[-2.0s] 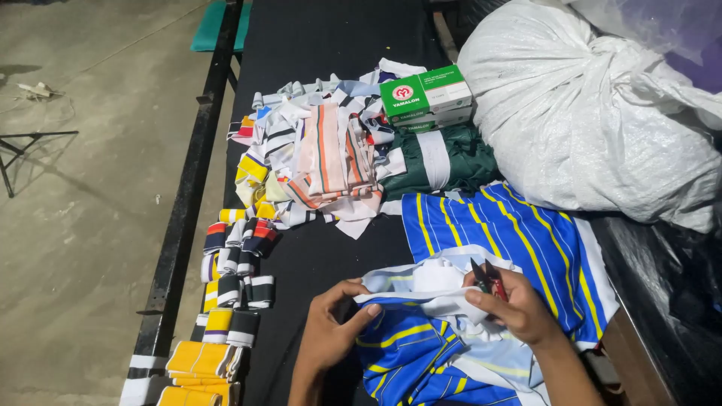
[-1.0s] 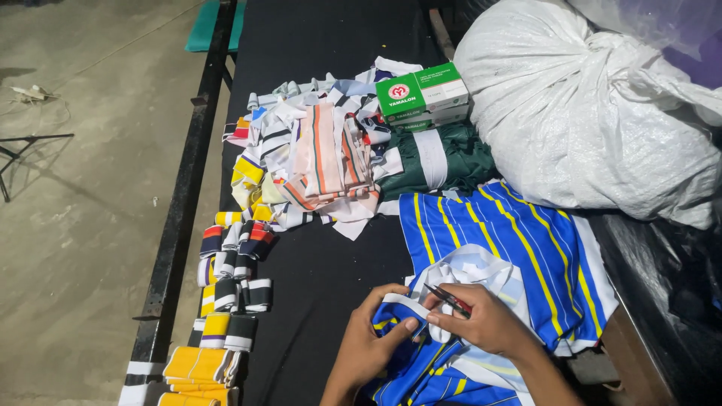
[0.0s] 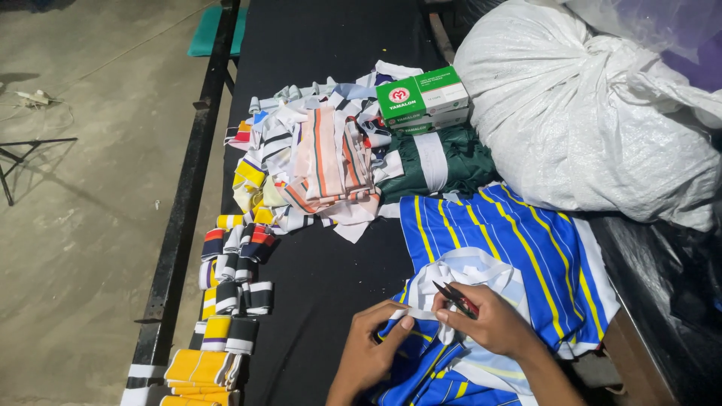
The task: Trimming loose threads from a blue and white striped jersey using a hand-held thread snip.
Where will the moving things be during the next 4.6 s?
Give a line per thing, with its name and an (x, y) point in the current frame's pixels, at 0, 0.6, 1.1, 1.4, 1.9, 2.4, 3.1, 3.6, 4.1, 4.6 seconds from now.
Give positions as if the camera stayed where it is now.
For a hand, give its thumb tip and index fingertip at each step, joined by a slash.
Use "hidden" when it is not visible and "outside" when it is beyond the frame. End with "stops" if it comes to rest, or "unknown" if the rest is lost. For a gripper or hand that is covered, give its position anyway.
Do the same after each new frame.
red and black thread snip: (457, 299) (451, 306) (449, 312) (446, 317) (445, 314) (448, 307) (449, 308) (451, 307) (451, 305) (452, 326)
left hand: (414, 317)/(418, 325) (393, 326)/(424, 297) (427, 334)/(420, 334) (425, 338)/(429, 337) (414, 323)/(422, 325) (425, 332)/(425, 328) (426, 335)/(427, 334) (421, 327)/(426, 326) (420, 329)/(421, 325) (420, 328)/(421, 318)
right hand: (437, 311)/(435, 315) (428, 315)/(429, 320) (426, 320)/(428, 326) (423, 325)/(422, 328) (424, 323)/(423, 324) (429, 317)/(422, 313) (430, 317)/(424, 315) (430, 318)/(425, 314) (430, 314)/(425, 310) (444, 329)/(428, 329)

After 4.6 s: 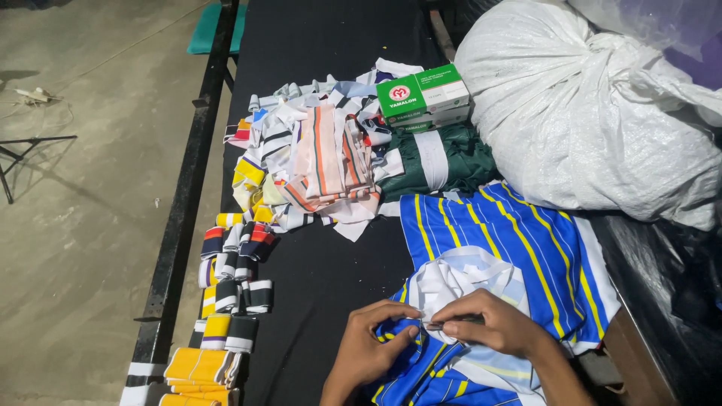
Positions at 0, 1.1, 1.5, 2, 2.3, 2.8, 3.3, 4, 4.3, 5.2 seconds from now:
right hand: (443, 328)/(427, 327) (449, 330)/(437, 321) (448, 334)/(434, 325) (444, 332)/(433, 324) (445, 329)/(435, 324) (442, 323)/(465, 335) (443, 322)/(468, 334) (443, 322)/(475, 332) (443, 323)/(455, 337) (443, 323)/(459, 334)

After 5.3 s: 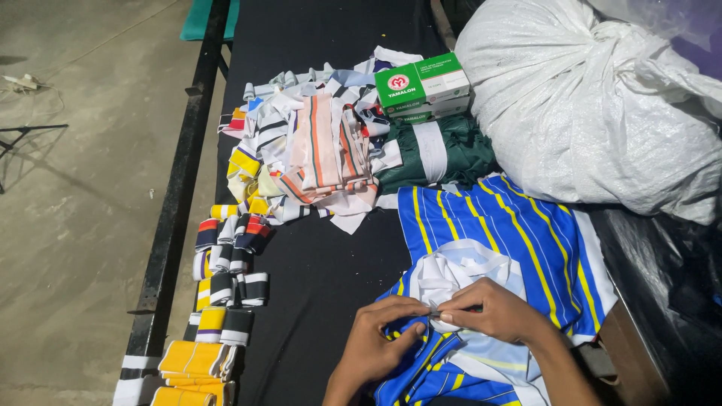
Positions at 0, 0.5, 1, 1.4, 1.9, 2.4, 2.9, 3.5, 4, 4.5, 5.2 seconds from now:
red and black thread snip: (457, 310) (457, 313) (458, 313) (458, 313) (457, 313) (455, 311) (457, 313) (456, 311) (456, 311) (457, 311) (450, 294)
left hand: (425, 323)/(429, 311) (427, 325)/(432, 312) (428, 327)/(432, 313) (428, 327)/(433, 315) (427, 324)/(429, 313) (429, 323)/(434, 309) (429, 324)/(433, 308) (430, 322)/(432, 305) (433, 324)/(436, 305) (430, 322)/(432, 304) (415, 306)/(421, 294)
right hand: (440, 317)/(439, 325) (440, 319)/(445, 329) (442, 321)/(440, 330) (443, 322)/(433, 325) (443, 322)/(433, 320) (439, 319)/(431, 324) (442, 320)/(430, 320) (441, 318)/(432, 320) (438, 318)/(462, 328) (442, 316)/(437, 327) (426, 313)/(418, 297)

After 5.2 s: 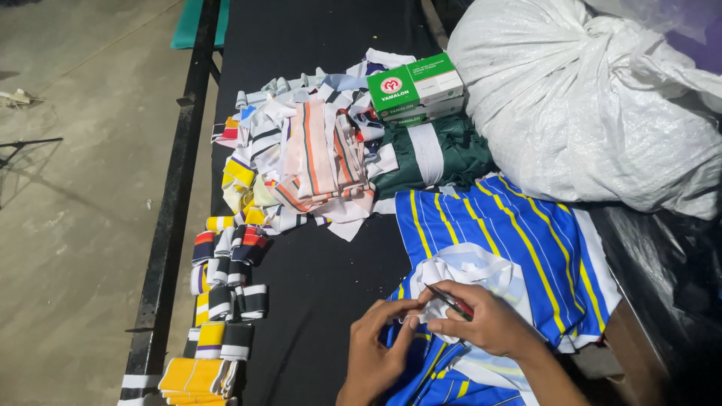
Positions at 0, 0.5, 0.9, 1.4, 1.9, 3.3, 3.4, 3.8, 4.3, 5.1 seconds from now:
left hand: (415, 316)/(421, 302) (418, 331)/(416, 322) (420, 331)/(407, 337) (412, 319)/(418, 312) (426, 325)/(427, 322) (419, 320)/(419, 309) (421, 321)/(420, 310) (428, 323)/(427, 309) stops
right hand: (428, 321)/(419, 304) (436, 318)/(437, 327) (442, 317)/(440, 326) (443, 309)/(440, 316) (443, 307)/(438, 312) (444, 318)/(431, 310) (443, 319)/(431, 310) (439, 318)/(430, 311) stops

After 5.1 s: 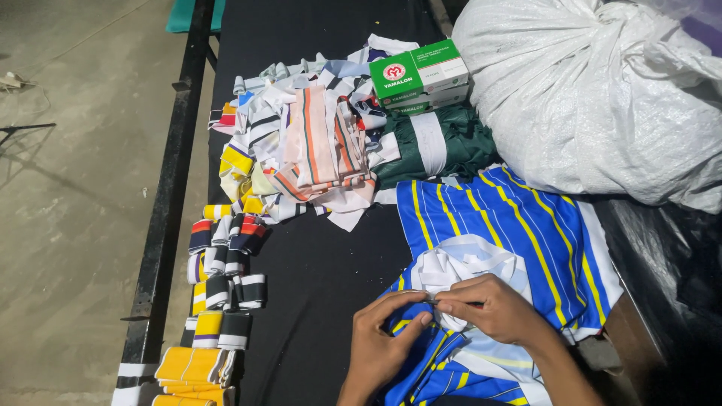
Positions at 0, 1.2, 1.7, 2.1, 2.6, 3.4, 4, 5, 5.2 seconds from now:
red and black thread snip: (457, 302) (457, 304) (460, 305) (460, 305) (461, 305) (462, 305) (463, 306) (471, 298) (472, 292)
left hand: (430, 313)/(428, 297) (437, 319)/(434, 302) (437, 321)/(435, 301) (440, 323)/(438, 303) (440, 325)/(438, 303) (445, 328)/(442, 302) (447, 330)/(444, 302) (421, 308)/(430, 298) (419, 310)/(426, 296)
right hand: (439, 307)/(429, 300) (438, 311)/(430, 310) (439, 309)/(457, 325) (439, 308)/(472, 323) (441, 309)/(473, 324) (441, 311)/(474, 324) (442, 311)/(480, 322) (461, 302)/(446, 302) (454, 297)/(434, 290)

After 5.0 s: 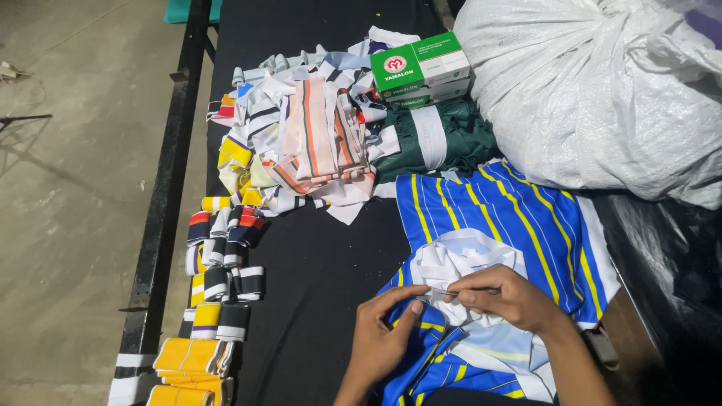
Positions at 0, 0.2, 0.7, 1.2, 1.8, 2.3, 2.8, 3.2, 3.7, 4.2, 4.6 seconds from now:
red and black thread snip: (470, 292) (472, 286) (460, 289) (457, 299) (459, 284) (465, 282) (465, 287) (456, 304) stops
left hand: (421, 301)/(429, 291) (418, 303)/(425, 290) (418, 313)/(419, 295) (414, 319)/(409, 320) (399, 302)/(419, 309) (409, 316)/(424, 321) (406, 305)/(421, 302) (408, 307)/(417, 304) (416, 312)/(420, 298) (418, 313)/(424, 298) (421, 315)/(428, 298)
right hand: (460, 296)/(445, 296) (453, 290)/(434, 283) (437, 302)/(445, 308) (437, 315)/(443, 320) (439, 296)/(446, 303) (443, 294)/(447, 298) (438, 294)/(429, 289) (442, 310)/(427, 313) (439, 309)/(435, 311) (440, 311)/(438, 307) (435, 307)/(438, 315)

